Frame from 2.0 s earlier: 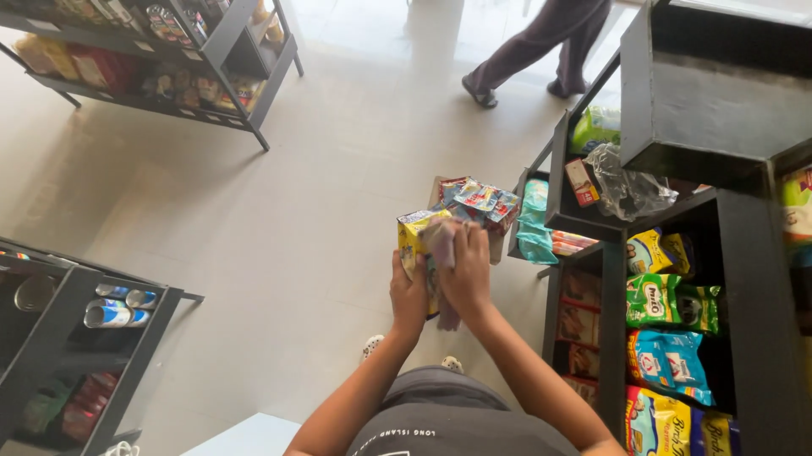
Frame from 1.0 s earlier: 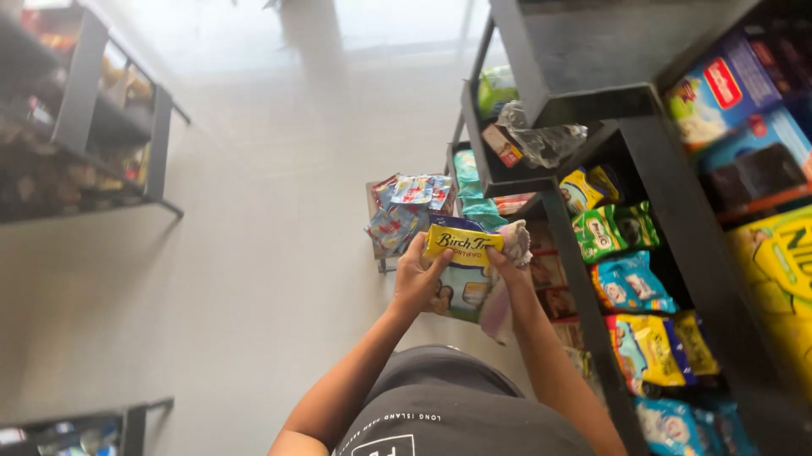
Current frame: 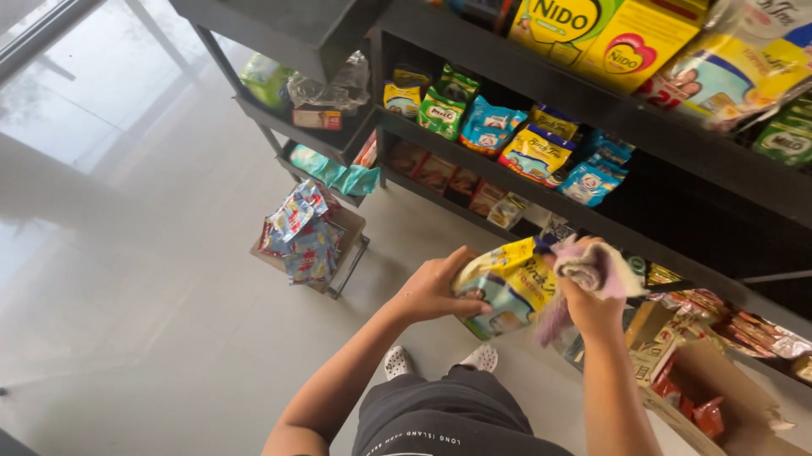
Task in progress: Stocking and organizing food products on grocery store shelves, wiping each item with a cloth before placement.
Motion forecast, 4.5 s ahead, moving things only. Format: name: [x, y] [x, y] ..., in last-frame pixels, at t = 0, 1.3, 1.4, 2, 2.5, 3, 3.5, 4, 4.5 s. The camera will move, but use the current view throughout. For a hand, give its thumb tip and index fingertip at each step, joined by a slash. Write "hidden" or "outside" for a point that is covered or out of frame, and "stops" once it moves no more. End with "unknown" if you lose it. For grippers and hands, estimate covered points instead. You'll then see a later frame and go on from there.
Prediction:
small yellow Birch Tree milk pouch: [505, 288] [569, 280] [576, 283] [635, 226] [607, 229] [643, 236] stops
purple and white cloth: [586, 274] [583, 338] [599, 331] [642, 270] [612, 265] [588, 338] [609, 439] outside outside
left hand: [486, 318]/[477, 266] [560, 289]/[540, 271] [564, 292]/[543, 274] [611, 221]/[608, 210] [599, 218]/[591, 212] [539, 282]/[536, 273] [578, 336]/[582, 322] [596, 387]/[602, 378] [611, 407]/[614, 404]
right hand: [549, 271]/[574, 265] [560, 315]/[574, 304] [567, 316]/[582, 310] [632, 241]/[655, 250] [605, 252]/[611, 256] [598, 321]/[597, 327] [621, 420]/[632, 441] outside outside

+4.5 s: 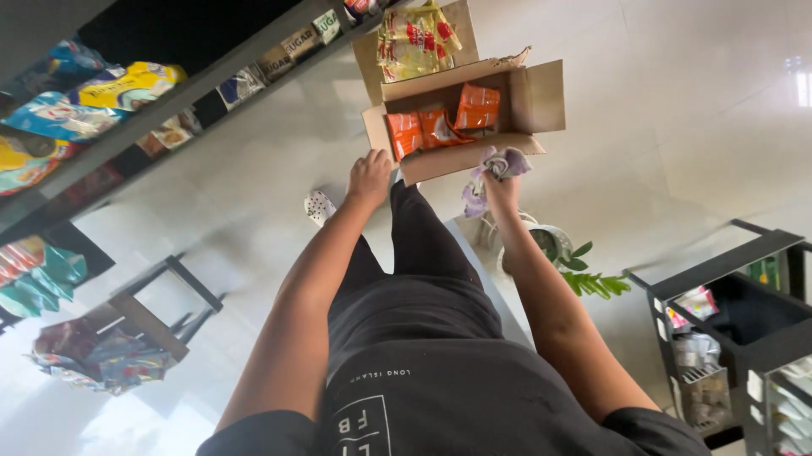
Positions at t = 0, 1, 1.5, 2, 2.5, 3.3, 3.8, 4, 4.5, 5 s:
purple and white cloth: [492, 175] [500, 129] [378, 179] [322, 196] [310, 207] [349, 204] [335, 188] [374, 149] [413, 170] [419, 169]
orange Nestogen pouch: [405, 133] [439, 145] [331, 201] [256, 182] [249, 187] [269, 222] [293, 182] [333, 226] [358, 216] [339, 243]
left hand: [385, 172]/[383, 167] [424, 138]/[427, 152] [303, 199]/[256, 160] [290, 208]/[266, 172] [288, 208]/[270, 170] [317, 214]/[280, 179] [332, 197]/[317, 176] [367, 222]/[320, 174] [343, 220]/[314, 182] [299, 194]/[370, 182]
right hand: [485, 178]/[492, 163] [491, 143]/[496, 135] [352, 151]/[364, 146] [306, 208]/[299, 175] [276, 229]/[290, 202] [327, 199]/[333, 187] [321, 202]/[329, 170] [354, 137]/[361, 107] [368, 178]/[377, 132] [382, 180]/[383, 156]

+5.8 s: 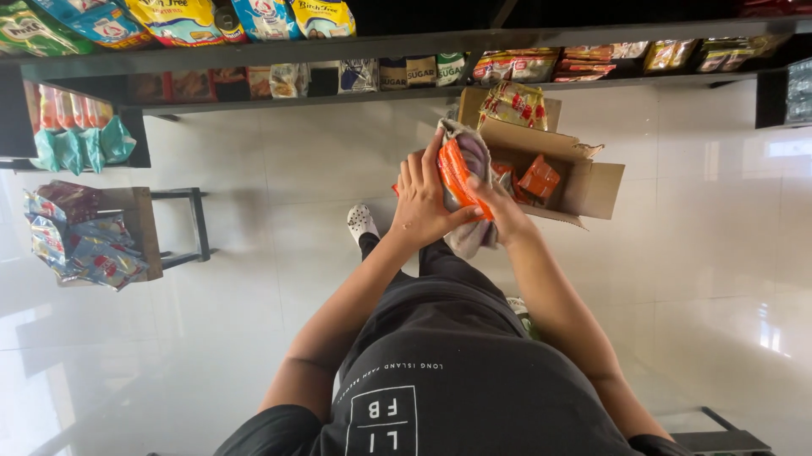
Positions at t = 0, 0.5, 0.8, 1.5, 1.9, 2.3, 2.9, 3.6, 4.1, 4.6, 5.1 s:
purple and white cloth: [472, 171] [485, 143] [453, 88] [408, 43] [402, 60] [458, 99] [555, 188] [501, 172] [536, 195] [526, 140] [370, 166]
orange Nestogen pouch: [459, 180] [451, 172] [417, 106] [367, 32] [366, 53] [374, 7] stops
orange Nestogen pouch: [539, 179] [539, 179] [539, 179] [539, 179] [539, 179] [539, 179] [539, 179] [536, 161] [518, 161] [470, 175] [379, 200]
left hand: [487, 212]/[438, 134] [448, 174]/[437, 149] [409, 107]/[404, 92] [352, 37]/[352, 40] [344, 63]/[347, 59] [375, 100]/[366, 74] [460, 170]/[458, 156] [457, 192]/[452, 186] [479, 177]/[486, 158] [477, 168]/[465, 169] [375, 168]/[369, 169]
right hand: [462, 170]/[465, 161] [456, 167]/[470, 137] [436, 118]/[451, 79] [391, 37]/[413, 15] [384, 61]/[392, 27] [455, 81]/[472, 74] [556, 176]/[561, 183] [496, 184]/[511, 169] [533, 203]/[539, 193] [529, 151]/[537, 128] [361, 173]/[372, 159]

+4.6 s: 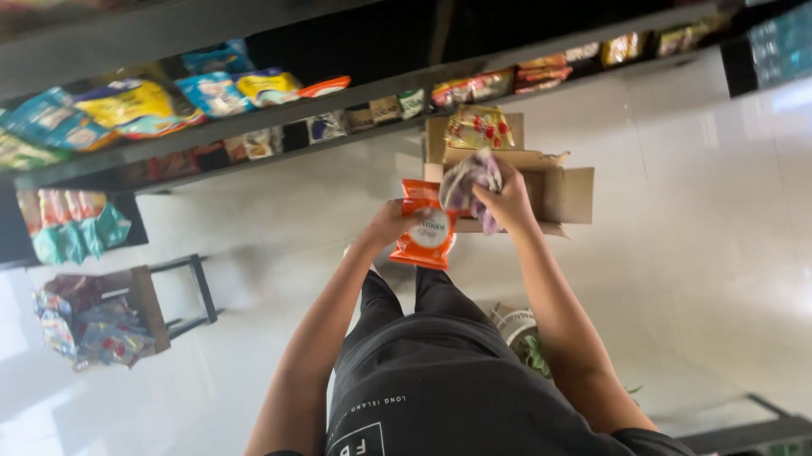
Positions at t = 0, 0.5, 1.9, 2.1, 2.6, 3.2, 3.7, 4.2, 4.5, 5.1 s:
purple and white cloth: [469, 185] [322, 241] [226, 276] [226, 221] [225, 194] [320, 205] [387, 173] [465, 197] [410, 235] [455, 244]
orange Nestogen pouch: [426, 225] [332, 272] [50, 347] [113, 327] [150, 321] [205, 281] [331, 277] [373, 251] [366, 230] [410, 246]
left hand: [431, 218]/[423, 218] [338, 233]/[334, 234] [161, 293]/[151, 255] [208, 278]/[195, 241] [237, 272]/[234, 231] [271, 235]/[272, 202] [344, 230]/[343, 206] [385, 227]/[370, 186] [362, 210]/[380, 167] [446, 224]/[455, 179]
right hand: [474, 195]/[477, 172] [313, 251]/[325, 233] [222, 284]/[213, 251] [229, 256]/[236, 216] [223, 224]/[221, 190] [308, 209]/[313, 179] [387, 185]/[387, 162] [421, 206]/[456, 174] [389, 241]/[384, 228] [432, 252]/[428, 219]

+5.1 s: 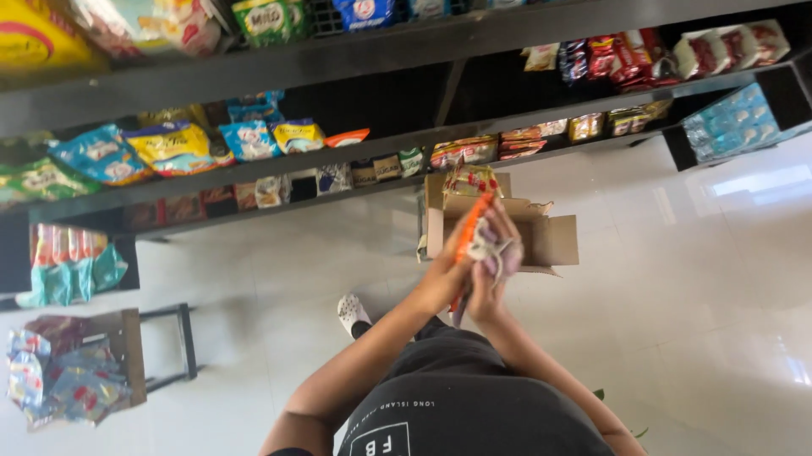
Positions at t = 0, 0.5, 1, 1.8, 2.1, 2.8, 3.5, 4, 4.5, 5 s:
purple and white cloth: [492, 250] [489, 207] [512, 172] [443, 247] [408, 258] [340, 270] [385, 244] [388, 218] [379, 185] [374, 183]
orange Nestogen pouch: [346, 138] [346, 138] [346, 138] [346, 138] [346, 138] [346, 138] [346, 138] [346, 138] [346, 138] [325, 135]
orange Nestogen pouch: [471, 234] [426, 267] [423, 227] [406, 209] [370, 213] [294, 221] [339, 210] [345, 197] [334, 159] [338, 153]
left hand: [484, 233]/[483, 204] [419, 267]/[442, 224] [407, 244]/[407, 234] [400, 232]/[387, 217] [382, 244]/[363, 229] [317, 246]/[300, 228] [351, 241]/[339, 243] [351, 224]/[336, 215] [312, 176]/[309, 168] [294, 131]/[298, 138]
right hand: [474, 257]/[467, 230] [514, 191]/[506, 187] [535, 153]/[515, 134] [420, 216]/[430, 206] [375, 245]/[388, 222] [307, 247]/[327, 218] [357, 239]/[365, 211] [361, 220]/[370, 195] [360, 184]/[370, 175] [355, 161]/[362, 154]

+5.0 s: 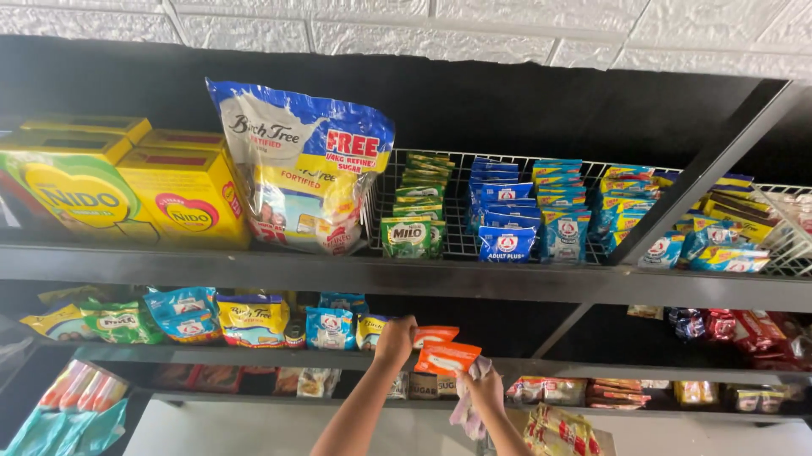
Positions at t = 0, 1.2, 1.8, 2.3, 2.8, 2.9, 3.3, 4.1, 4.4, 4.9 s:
purple and white cloth: [472, 399] [468, 409] outside outside outside outside outside outside [390, 438] outside
orange Nestogen pouch: [435, 334] [436, 296] stops
orange Nestogen pouch: [447, 360] [444, 319] stops
left hand: [412, 328]/[413, 334] [423, 358]/[422, 323] outside outside outside outside outside [354, 447]/[350, 432] outside/[380, 433] [434, 450]/[420, 414]
right hand: [458, 369]/[466, 363] [465, 396]/[470, 384] outside outside outside outside outside outside/[353, 451] [375, 440]/[382, 411] [455, 439]/[456, 408]

